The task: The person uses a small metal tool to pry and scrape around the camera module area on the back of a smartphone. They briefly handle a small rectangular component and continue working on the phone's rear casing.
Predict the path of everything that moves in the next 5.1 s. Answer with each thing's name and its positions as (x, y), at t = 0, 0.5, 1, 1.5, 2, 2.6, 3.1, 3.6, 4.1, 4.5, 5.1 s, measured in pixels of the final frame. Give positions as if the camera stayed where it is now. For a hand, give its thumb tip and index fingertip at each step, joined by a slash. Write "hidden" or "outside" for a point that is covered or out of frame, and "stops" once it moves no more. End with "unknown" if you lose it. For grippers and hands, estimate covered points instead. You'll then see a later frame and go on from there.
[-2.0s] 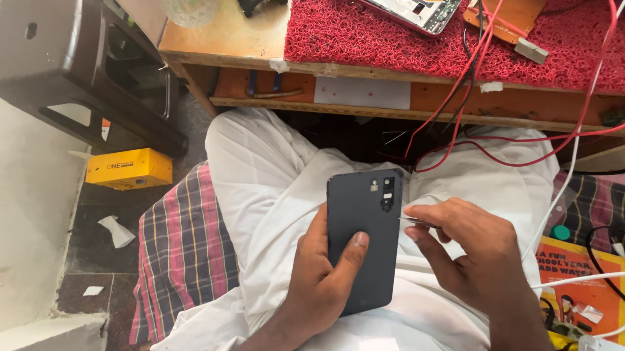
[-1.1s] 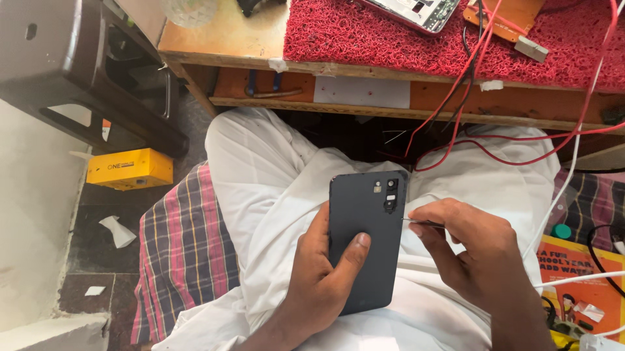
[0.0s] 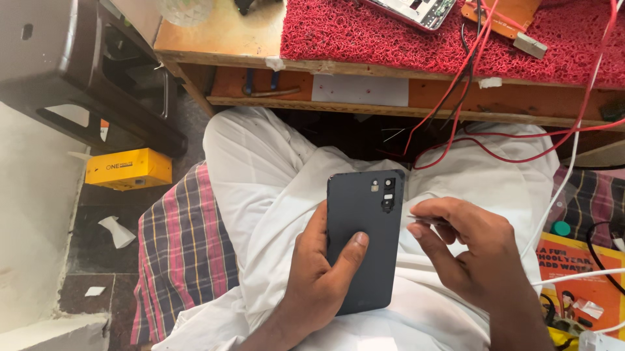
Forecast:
dark blue smartphone: (363, 242) (342, 238) (277, 230) (283, 228) stops
metal tweezers: (430, 220) (427, 228) (401, 244) (387, 254) (387, 243) (383, 243) (376, 239) (399, 259) (394, 234) (380, 244) (401, 267)
left hand: (362, 237)/(364, 207) (331, 215)/(328, 183) (322, 233)/(307, 206) (383, 257)/(389, 246) (378, 255)/(379, 251) (380, 266)/(375, 255) (373, 252)/(370, 251) (398, 254)/(396, 240) (384, 246)/(397, 241) (377, 250)/(392, 249) (394, 273)/(407, 266)
right hand: (416, 226)/(418, 213) (436, 211)/(425, 206) (412, 212)/(407, 207) (394, 226)/(396, 215) (384, 235)/(386, 213) (379, 239)/(380, 217) (379, 250)/(375, 225) (395, 247)/(400, 233) (425, 220)/(423, 214) (520, 192)/(514, 195) (452, 267)/(450, 253)

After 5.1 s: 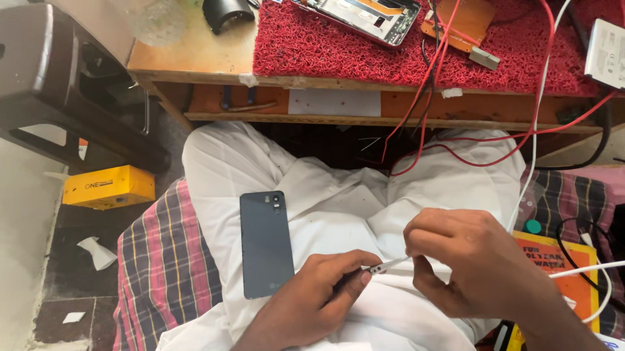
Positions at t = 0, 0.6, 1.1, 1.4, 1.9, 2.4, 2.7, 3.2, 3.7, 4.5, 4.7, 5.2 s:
metal tweezers: (376, 269) (389, 292) (384, 281) (385, 285) (376, 282) (381, 288) (372, 282) (378, 284) (379, 282) (379, 282) (379, 276) (376, 275)
left hand: (369, 276)/(382, 268) (380, 294)/(398, 304) (377, 291)/(393, 301) (376, 292)/(391, 301) (375, 296)/(381, 289) (376, 296)/(386, 299) (367, 285)/(373, 309) (371, 286)/(378, 310) (368, 286)/(378, 300) (372, 298)/(380, 278) (362, 287)/(373, 269) (357, 284)/(369, 267)
right hand: (421, 266)/(418, 254) (448, 299)/(459, 287) (448, 281)/(437, 258) (433, 281)/(443, 275) (427, 284)/(411, 260) (430, 301)/(407, 277) (447, 280)/(424, 253) (411, 283)/(396, 263) (413, 283)/(400, 250) (417, 298)/(404, 261) (420, 287)/(404, 256) (416, 290)/(414, 272)

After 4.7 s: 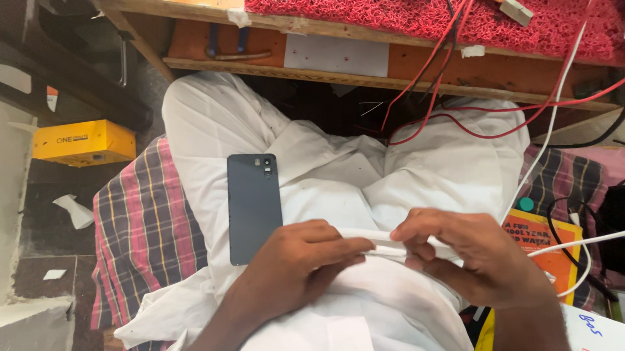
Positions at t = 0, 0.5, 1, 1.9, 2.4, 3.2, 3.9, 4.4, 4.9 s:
metal tweezers: (373, 253) (370, 253) (367, 251) (363, 247) (355, 239) (351, 231) (326, 202) (329, 201) (331, 204)
small rectangular metal blade: (517, 11) (517, 11) (517, 11) (517, 11) (517, 11) (517, 11) (517, 11) (518, 5) (351, 194)
left hand: (354, 264)/(367, 247) (349, 261)/(364, 245) (347, 260)/(360, 243) (351, 261)/(357, 244) (352, 252)/(359, 234) (345, 243)/(346, 226) (320, 218)/(324, 208) (325, 215)/(330, 201) (329, 218)/(332, 204)
right hand: (413, 266)/(401, 234) (411, 270)/(411, 252) (411, 261)/(394, 235) (409, 251)/(397, 224) (402, 238)/(411, 206) (408, 230)/(409, 222) (582, 32)/(594, 15) (514, 28)/(524, 21) (375, 197)/(371, 186)

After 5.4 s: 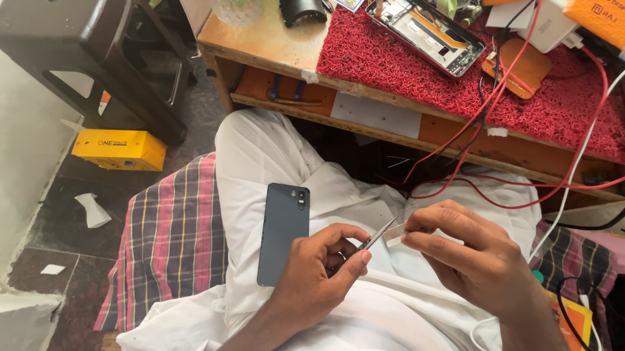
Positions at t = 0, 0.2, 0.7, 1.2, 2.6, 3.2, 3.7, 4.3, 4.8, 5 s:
dark blue smartphone: (283, 235) (283, 235) (283, 235) (283, 235) hidden hidden (284, 203) (311, 216) (345, 258) (346, 271)
metal tweezers: (367, 246) (363, 245) (368, 252) (362, 256) hidden hidden hidden (380, 212) (433, 234) (427, 244)
small rectangular metal blade: (398, 233) (400, 229) (508, 151) (548, 112) stops
right hand: (412, 246)/(408, 237) (416, 252)/(405, 238) (527, 158)/(527, 162) (479, 180)/(480, 175) unknown

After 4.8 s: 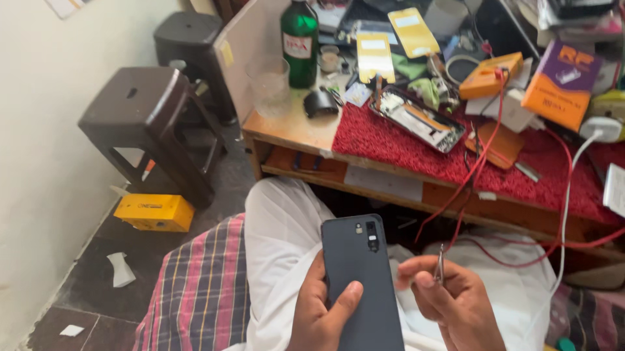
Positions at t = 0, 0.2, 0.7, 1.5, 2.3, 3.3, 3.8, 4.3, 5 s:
dark blue smartphone: (361, 289) (362, 300) (359, 295) (358, 297) (367, 301) (373, 301) (372, 302) (372, 303) (379, 313)
metal tweezers: (439, 273) (434, 282) (408, 288) (403, 282) (410, 284) (419, 282) (435, 291) (415, 281) (417, 285)
left hand: (354, 287)/(348, 244) (356, 300)/(350, 250) (353, 268)/(350, 225) (358, 278)/(356, 232) (368, 285)/(371, 238) (371, 282)/(371, 238) (373, 283)/(371, 238) (375, 283)/(373, 239) (383, 294)/(386, 256)
right hand: (421, 278)/(406, 269) (401, 289)/(399, 278) (406, 294)/(401, 274) (396, 292)/(395, 273) (403, 294)/(403, 282) (412, 290)/(410, 274) (413, 286)/(416, 265) (408, 286)/(411, 275) (412, 292)/(416, 287)

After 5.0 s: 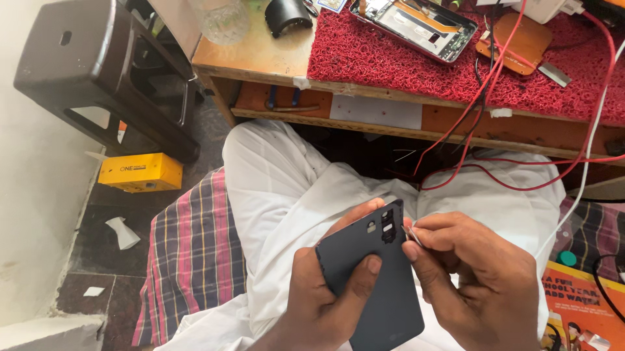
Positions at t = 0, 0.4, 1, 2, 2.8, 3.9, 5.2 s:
metal tweezers: (417, 240) (414, 239) (421, 232) (412, 201) (419, 213) (431, 199) (441, 207)
left hand: (376, 258)/(378, 211) (376, 262)/(377, 209) (368, 248)/(362, 194) (373, 252)/(370, 194) (381, 259)/(388, 202) (385, 251)/(396, 199) (379, 247)/(399, 203)
right hand: (411, 248)/(416, 242) (409, 248)/(414, 240) (410, 240)/(413, 224) (415, 202)/(416, 182) (421, 207)/(423, 192) (440, 209)/(445, 196) (458, 221)/(447, 196)

